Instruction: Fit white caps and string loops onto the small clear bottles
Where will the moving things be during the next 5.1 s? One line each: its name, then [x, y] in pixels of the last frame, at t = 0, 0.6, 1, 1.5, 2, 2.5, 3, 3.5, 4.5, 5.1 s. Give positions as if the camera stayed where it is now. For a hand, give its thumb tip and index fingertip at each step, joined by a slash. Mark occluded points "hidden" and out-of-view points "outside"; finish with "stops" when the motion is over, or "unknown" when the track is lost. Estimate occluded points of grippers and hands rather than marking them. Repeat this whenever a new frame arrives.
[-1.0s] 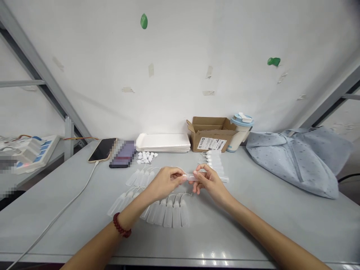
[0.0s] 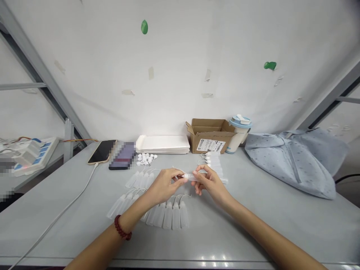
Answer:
small clear bottle: [192, 177] [193, 176] [193, 177] [193, 177] [193, 177] [211, 156] [216, 156] [216, 155] stops
white bottle cap: [186, 176] [186, 176] [187, 177] [187, 177] [186, 177] [204, 155] [209, 154] [209, 154] [208, 155] hidden
white bottle cap: hidden hidden hidden hidden hidden hidden hidden [147, 161] [148, 160] [150, 153]
left hand: [186, 179]/[187, 183] [187, 174]/[184, 187] [188, 180]/[189, 180] [188, 176]/[185, 190] [187, 179]/[188, 183] [159, 161]/[162, 164] [140, 161]/[148, 159] [143, 165]/[148, 164] [146, 163]/[151, 161] [153, 154]/[155, 153]
right hand: [194, 171]/[197, 172] [194, 174]/[192, 176] [196, 172]/[195, 178] [195, 173]/[190, 176] [195, 174]/[193, 179] [212, 155]/[209, 156] [217, 158]/[214, 155] [219, 161]/[215, 158] [214, 159]/[210, 157] [156, 189]/[149, 185]

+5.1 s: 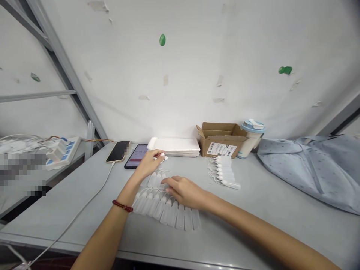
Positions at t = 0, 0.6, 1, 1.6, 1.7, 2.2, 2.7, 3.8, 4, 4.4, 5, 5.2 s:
small clear bottle: [163, 181] [182, 176] [199, 176] [198, 184] [199, 183] [200, 179] [200, 181] [200, 177] [202, 178] stops
white bottle cap: [163, 154] [169, 159] [187, 170] [193, 175] [193, 174] [195, 174] [194, 177] [195, 175] [197, 177] stops
left hand: [165, 156]/[166, 155] [173, 161]/[173, 160] [189, 172]/[189, 169] [195, 176]/[194, 176] [195, 176]/[194, 175] [196, 176]/[195, 173] [197, 176]/[193, 185] [196, 172]/[194, 186] [198, 176]/[196, 186] [199, 173]/[197, 185] [199, 177]/[195, 188] [199, 178]/[192, 190]
right hand: [169, 189]/[162, 185] [182, 181]/[178, 182] [200, 183]/[195, 182] [204, 191]/[197, 194] [205, 187]/[199, 192] [205, 175]/[204, 179] [205, 177]/[203, 181] [202, 181]/[198, 176] [204, 179]/[200, 177] [204, 176]/[201, 177] [205, 175]/[202, 179] [206, 174]/[204, 179]

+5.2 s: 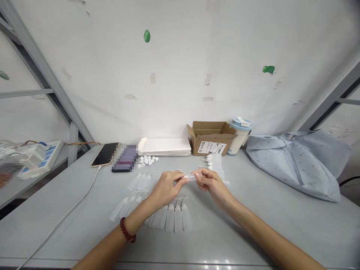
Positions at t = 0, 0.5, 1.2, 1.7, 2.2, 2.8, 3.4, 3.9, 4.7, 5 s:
small clear bottle: [192, 178] [215, 156] [218, 158] [216, 158] [215, 156] [215, 156] [215, 156] [215, 156] hidden hidden
small clear bottle: [147, 182] [147, 182] [147, 182] [147, 182] [147, 182] [148, 183] [166, 179] [189, 176] [187, 179] [189, 180]
white bottle cap: [186, 178] [207, 156] [210, 157] [209, 157] [208, 156] [208, 156] [208, 156] [208, 156] hidden hidden
white bottle cap: hidden hidden hidden [152, 163] [153, 158] [152, 154] [155, 157] [177, 170] [181, 174] [183, 176]
left hand: [188, 178]/[182, 190] [163, 162]/[165, 165] [148, 162]/[151, 161] [153, 166]/[155, 164] [154, 157]/[156, 156] [154, 153]/[150, 154] [157, 155]/[154, 155] [178, 171]/[180, 171] [184, 174]/[184, 179] [185, 177]/[186, 180]
right hand: [195, 173]/[194, 178] [214, 157]/[211, 156] [218, 165]/[215, 162] [220, 161]/[216, 160] [215, 162]/[211, 162] [157, 185]/[148, 182] [172, 178]/[164, 182] [191, 181]/[187, 181] [192, 178]/[193, 181] [193, 176]/[193, 178]

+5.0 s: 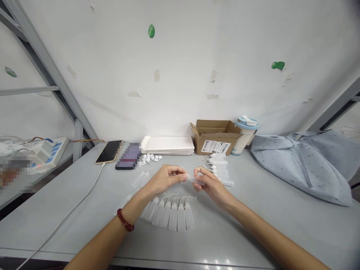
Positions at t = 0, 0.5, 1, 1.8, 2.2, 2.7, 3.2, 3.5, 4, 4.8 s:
left hand: [189, 176]/[190, 179] [188, 171]/[182, 186] [190, 178]/[190, 178] [190, 175]/[190, 182] [191, 179]/[190, 181] [190, 171]/[185, 186] [190, 176]/[188, 179] [190, 171]/[189, 181] [190, 178]/[189, 184] [191, 174]/[186, 190]

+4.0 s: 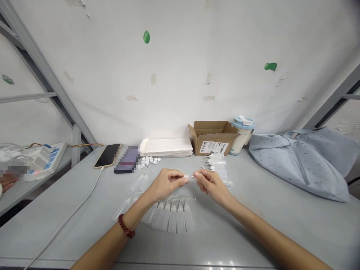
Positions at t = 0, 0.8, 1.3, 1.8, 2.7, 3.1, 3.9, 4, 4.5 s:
small clear bottle: [192, 178] [192, 180] [203, 168] [224, 161] [222, 167] stops
small clear bottle: [143, 183] [143, 183] [143, 183] [143, 183] [143, 183] [143, 183] [149, 186] [153, 184] [172, 180]
white bottle cap: [186, 178] [186, 180] [196, 167] [217, 161] [215, 167] hidden hidden hidden hidden
white bottle cap: hidden hidden hidden hidden hidden [148, 160] [152, 158] [153, 159] [157, 160]
left hand: [188, 179]/[188, 185] [190, 176]/[185, 191] [166, 166]/[166, 173] [139, 167]/[144, 166] [135, 170]/[140, 168] [146, 164]/[148, 164] [151, 158]/[152, 160] [152, 158]/[153, 160] [156, 161]/[157, 163]
right hand: [194, 172]/[199, 184] [193, 173]/[194, 184] [201, 165]/[200, 169] [225, 162]/[223, 161] [223, 167]/[220, 167] [208, 169]/[205, 170] [156, 182]/[147, 186] [160, 180]/[151, 185] [178, 182]/[174, 185]

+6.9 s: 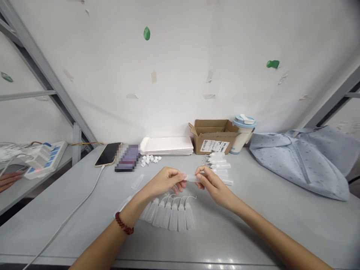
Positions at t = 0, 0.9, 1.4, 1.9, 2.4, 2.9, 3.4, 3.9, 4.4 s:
small clear bottle: [192, 178] [193, 177] [194, 176] [194, 179] [194, 180] [225, 168] stops
small clear bottle: [137, 181] [137, 181] [137, 181] [137, 181] [137, 181] [141, 178] [167, 167] [195, 179] [196, 180]
white bottle cap: [185, 177] [186, 176] [186, 176] [187, 178] [187, 178] [217, 166] hidden hidden hidden
thin white string loop: [162, 171] [162, 171] [162, 171] [162, 171] [162, 171] [162, 171] [171, 170] [178, 169] [173, 170]
left hand: [189, 175]/[186, 186] [189, 177]/[186, 184] [189, 171]/[186, 186] [191, 177]/[186, 189] [190, 180]/[186, 184] [139, 180]/[139, 178] [172, 170]/[168, 169] [177, 170]/[181, 171] [161, 173]/[171, 174]
right hand: [198, 174]/[197, 178] [197, 178]/[193, 176] [198, 178]/[193, 174] [199, 180]/[193, 178] [196, 176]/[197, 185] [223, 166]/[220, 166] [215, 166]/[213, 165] [195, 184]/[192, 180] [197, 183]/[193, 178]

